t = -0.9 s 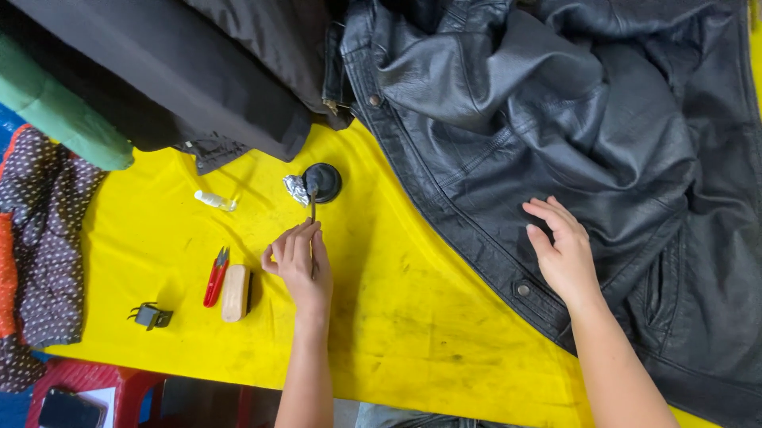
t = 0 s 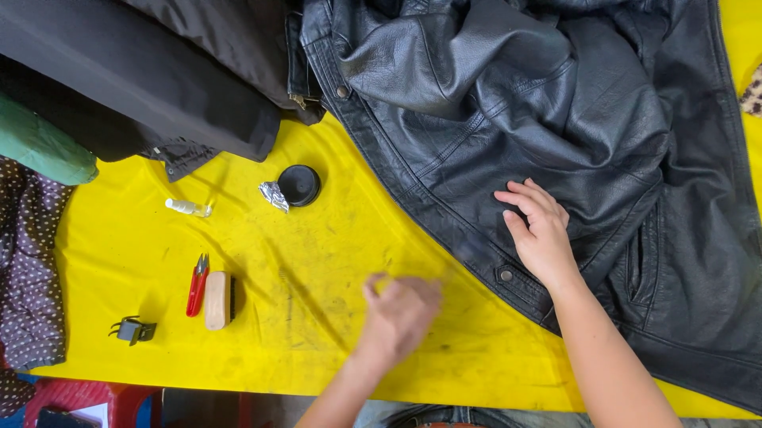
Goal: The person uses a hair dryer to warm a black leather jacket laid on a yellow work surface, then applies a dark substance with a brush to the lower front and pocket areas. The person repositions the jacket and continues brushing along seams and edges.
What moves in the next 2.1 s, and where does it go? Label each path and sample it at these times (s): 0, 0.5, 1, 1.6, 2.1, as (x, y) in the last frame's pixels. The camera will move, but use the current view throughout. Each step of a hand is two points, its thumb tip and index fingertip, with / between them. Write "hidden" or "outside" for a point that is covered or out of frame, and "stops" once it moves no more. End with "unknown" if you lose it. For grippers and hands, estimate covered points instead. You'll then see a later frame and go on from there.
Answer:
thin-handled applicator brush with dark head: (443, 278) (419, 257) (436, 260) (448, 274) (436, 287)
left hand: (428, 301)/(437, 299) (414, 293)/(420, 292) (426, 289)/(429, 281) (439, 308)/(443, 303) (417, 322)/(436, 316)

